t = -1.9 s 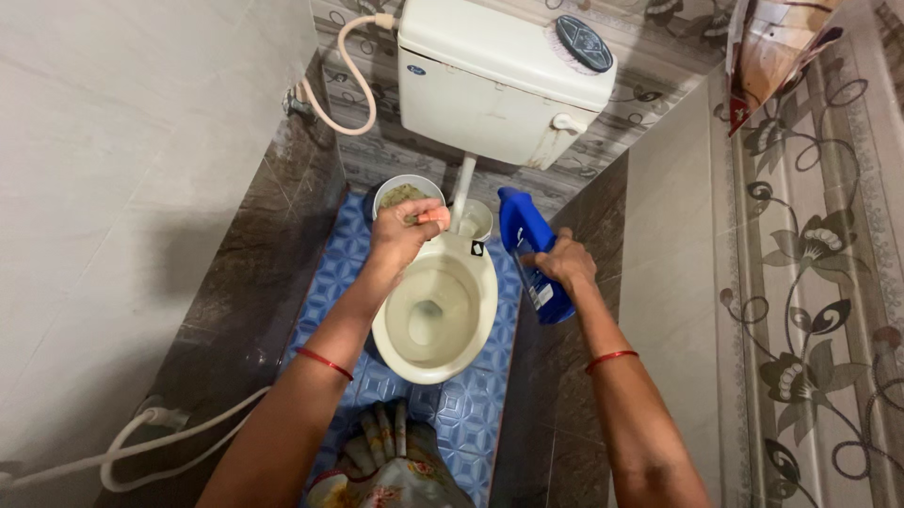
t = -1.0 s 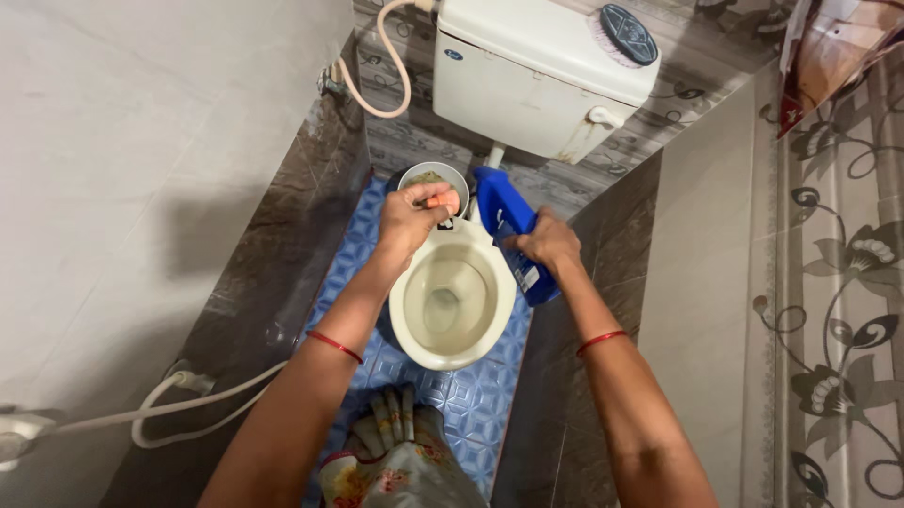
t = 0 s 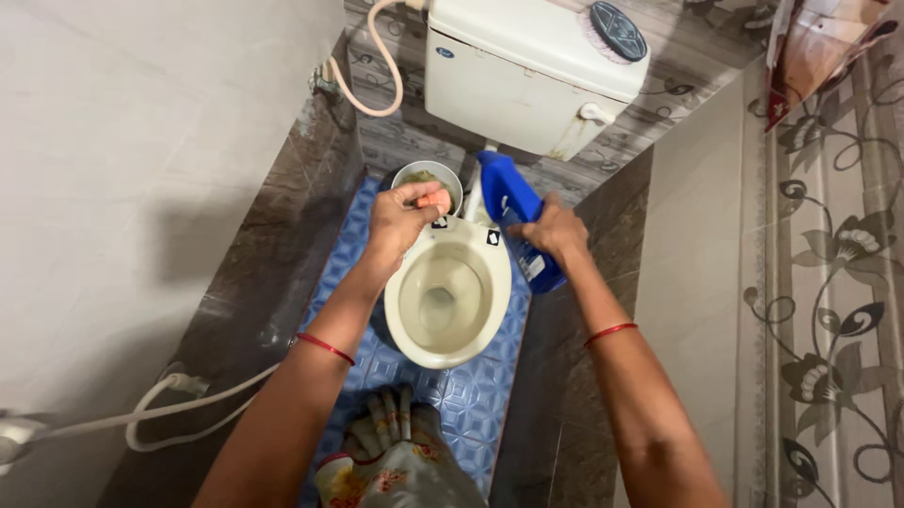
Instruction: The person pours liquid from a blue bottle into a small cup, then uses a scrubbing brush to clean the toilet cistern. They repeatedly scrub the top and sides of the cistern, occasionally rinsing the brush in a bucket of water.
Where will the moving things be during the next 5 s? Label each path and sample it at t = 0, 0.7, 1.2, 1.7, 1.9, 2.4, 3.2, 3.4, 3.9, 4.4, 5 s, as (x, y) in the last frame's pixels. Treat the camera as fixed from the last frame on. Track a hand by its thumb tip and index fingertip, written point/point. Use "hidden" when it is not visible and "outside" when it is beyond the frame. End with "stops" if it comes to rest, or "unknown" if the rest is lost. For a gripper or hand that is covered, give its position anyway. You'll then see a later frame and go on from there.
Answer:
blue cleaner bottle: (520, 222) (592, 271) (611, 322) (616, 345) (613, 328) (552, 265) (536, 292) (547, 279) (576, 281) (646, 186) (667, 38)
orange bottle cap: (436, 200) (495, 220) (530, 235) (541, 236) (528, 230) (466, 212) (479, 208) (480, 206) (491, 207) (540, 139) (480, 46)
left hand: (442, 207)/(438, 185) (500, 230)/(500, 205) (537, 246)/(533, 221) (547, 248)/(547, 221) (533, 243)/(530, 219) (474, 223)/(470, 197) (483, 220)/(483, 192) (485, 219)/(485, 191) (497, 218)/(497, 194) (545, 149)/(538, 124) (487, 51)/(479, 34)
right hand: (510, 232)/(546, 209) (584, 279)/(621, 262) (604, 333)/(642, 312) (608, 357)/(645, 340) (603, 338)/(644, 323) (544, 276)/(582, 255) (532, 312)/(569, 285) (541, 296)/(583, 276) (566, 296)/(611, 278) (638, 205)/(682, 183) (656, 36)/(693, 24)

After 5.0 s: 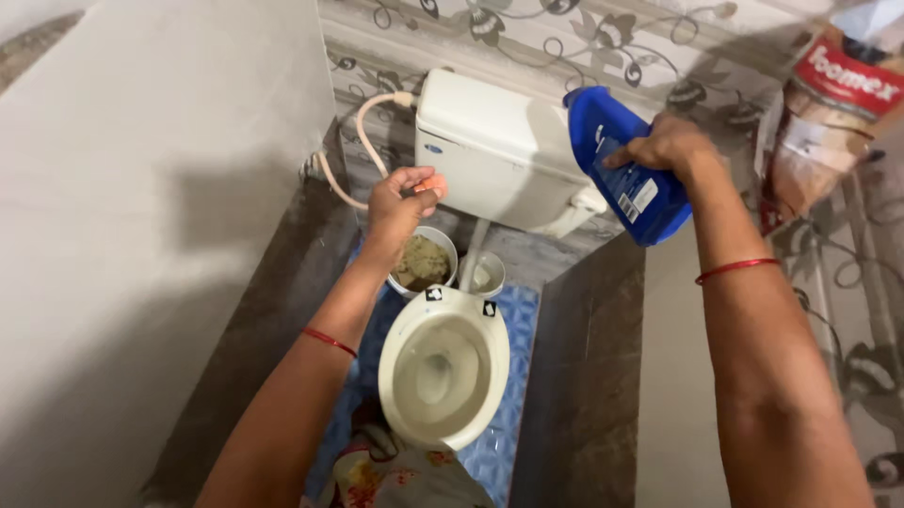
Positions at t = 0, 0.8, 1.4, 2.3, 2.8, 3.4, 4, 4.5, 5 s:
blue cleaner bottle: (623, 165) (562, 139) (604, 163) (584, 259) (564, 329) (573, 364) (575, 365) (563, 376) (559, 316)
orange bottle cap: (432, 185) (431, 157) (461, 163) (500, 166) (555, 223) (602, 276) (593, 274) (596, 284) (605, 207)
left hand: (438, 191)/(432, 172) (436, 167)/(431, 147) (465, 172)/(462, 153) (499, 165)/(505, 156) (551, 215)/(563, 222) (584, 282)/(621, 251) (594, 244)/(586, 251) (595, 280)/(595, 275) (566, 205)/(564, 176)
right hand: (610, 166)/(648, 150) (552, 146)/(587, 121) (594, 170)/(630, 156) (569, 288)/(608, 272) (549, 364)/(592, 345) (561, 397)/(603, 374) (562, 397)/(601, 377) (558, 411)/(583, 386) (554, 342)/(577, 316)

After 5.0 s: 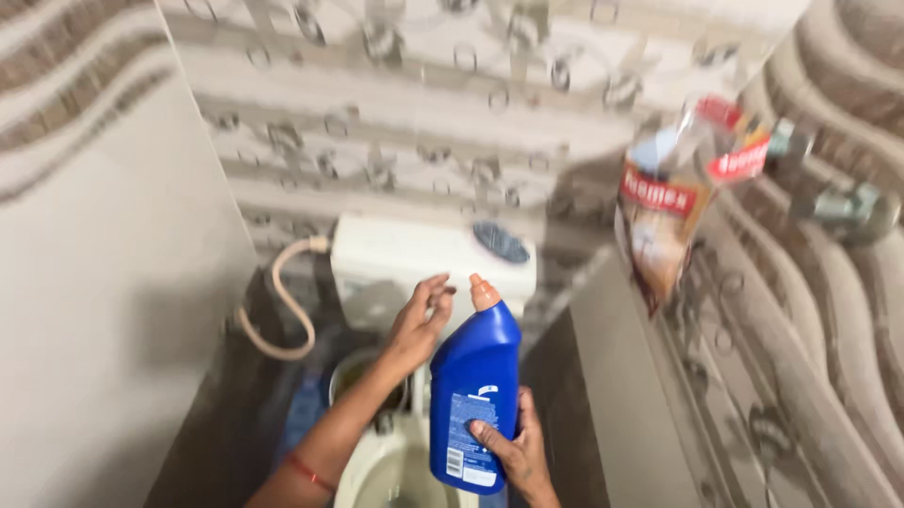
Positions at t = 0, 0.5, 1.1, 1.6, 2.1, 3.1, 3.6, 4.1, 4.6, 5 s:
blue cleaner bottle: (475, 398) (549, 92) outside outside outside hidden hidden hidden hidden hidden
orange bottle cap: (483, 292) outside hidden hidden hidden hidden hidden hidden hidden hidden
dark blue oval scrub brush: (500, 243) (500, 243) (500, 243) (500, 243) (500, 243) (500, 243) (496, 254) (355, 245) (489, 259) (371, 255)
left hand: (451, 299)/(446, 276) (432, 164)/(414, 108) (417, 105)/(421, 12) (400, 94)/(414, 7) (401, 91)/(408, 5) (399, 215)/(397, 179) (302, 288)/(297, 276) (304, 339)/(306, 319) (292, 344)/(291, 330) (336, 324)/(337, 311)
right hand: (474, 424)/(492, 393) (540, 125)/(574, 94) outside outside outside (500, 218)/(505, 217) (503, 282)/(510, 263) (358, 281)/(357, 261) (490, 286)/(500, 272) (377, 291)/(373, 275)

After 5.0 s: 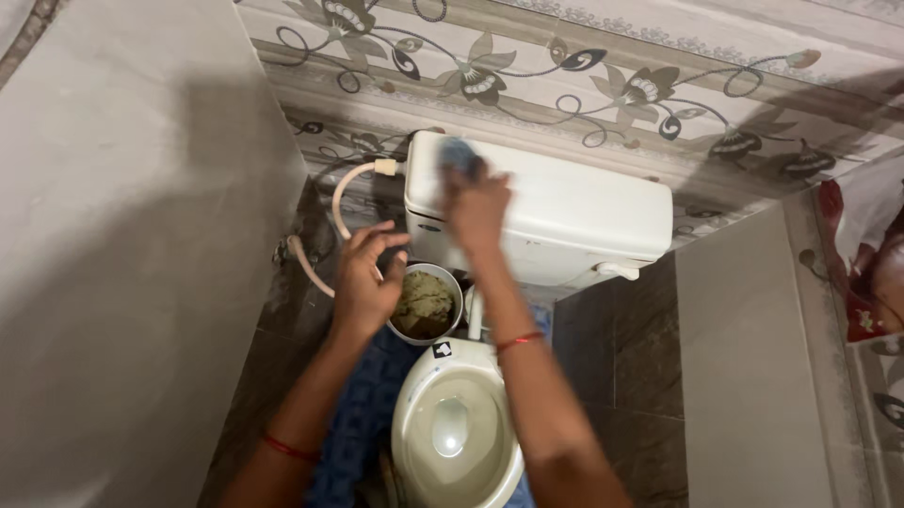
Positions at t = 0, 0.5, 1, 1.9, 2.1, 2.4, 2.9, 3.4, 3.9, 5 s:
dark blue oval scrub brush: (459, 162) (503, 174) (638, 194) (480, 191) (527, 196) (566, 201) (579, 183) (448, 182) (447, 182) (490, 137)
left hand: (403, 258)/(405, 239) (430, 156)/(433, 109) (445, 63)/outside (421, 237)/(436, 195) (425, 274)/(424, 232) (444, 267)/(442, 226) (411, 279)/(407, 240) (437, 204)/(444, 172) (419, 219)/(440, 202) (474, 166)/(487, 159)
right hand: (456, 193)/(452, 171) (490, 209)/(487, 184) (613, 220)/(632, 199) (484, 215)/(480, 189) (546, 177)/(554, 182) (559, 189)/(560, 170) (567, 190)/(574, 168) (458, 225)/(452, 190) (454, 229)/(453, 203) (491, 192)/(494, 164)

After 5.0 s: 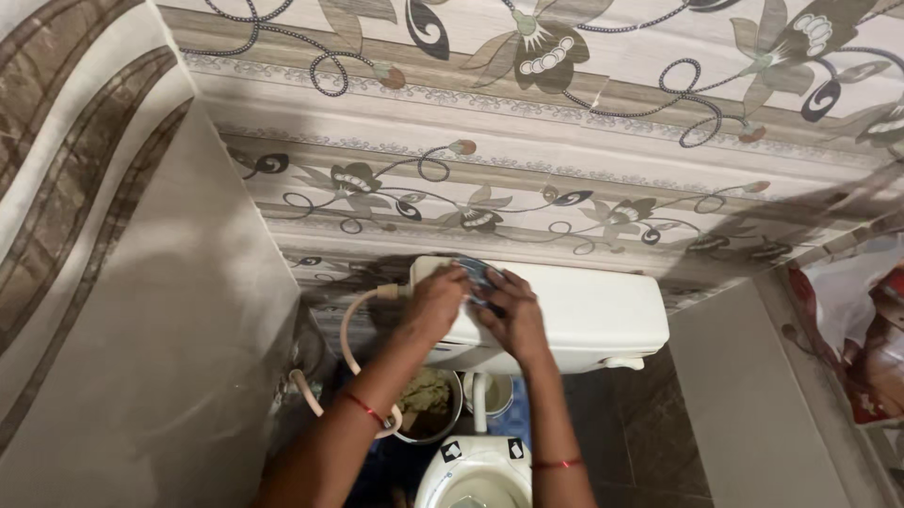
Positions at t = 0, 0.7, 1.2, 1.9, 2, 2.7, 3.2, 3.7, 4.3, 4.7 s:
dark blue oval scrub brush: (475, 281) (462, 275) (431, 281) (492, 290) (523, 288) (570, 296) (554, 306) (610, 340) (642, 327) (653, 319)
left hand: (460, 292)/(471, 283) (450, 288)/(456, 284) (413, 299)/(425, 293) (475, 307)/(483, 299) (510, 304)/(514, 299) (549, 309)/(552, 307) (537, 325)/(541, 320) (587, 362)/(588, 357) (616, 344)/(624, 335) (636, 330)/(638, 324)
right hand: (479, 313)/(479, 289) (465, 304)/(467, 283) (438, 315)/(436, 293) (491, 325)/(498, 300) (522, 322)/(526, 296) (567, 327)/(572, 305) (555, 342)/(560, 319) (610, 375)/(619, 359) (634, 362)/(647, 339) (644, 345)/(661, 325)

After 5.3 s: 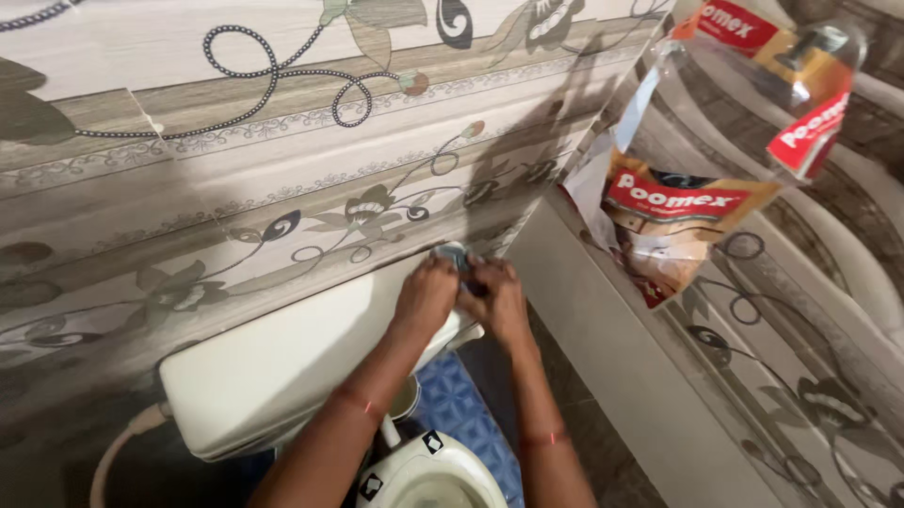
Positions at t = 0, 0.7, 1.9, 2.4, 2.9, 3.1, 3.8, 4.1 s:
dark blue oval scrub brush: (456, 267) (457, 251) (489, 332) (463, 321) (438, 291) (417, 290) (302, 336) (430, 280)
left hand: (447, 285)/(447, 280) (446, 271)/(447, 262) (363, 330)/(391, 310) (313, 349)/(327, 326) (198, 251)/(289, 216) (205, 258)/(297, 223) stops
right hand: (459, 296)/(469, 273) (456, 281)/(468, 253) (464, 350)/(488, 335) (435, 352)/(451, 325) (431, 310)/(439, 285) (402, 311)/(420, 296) (311, 363)/(318, 338) (417, 293)/(435, 289)

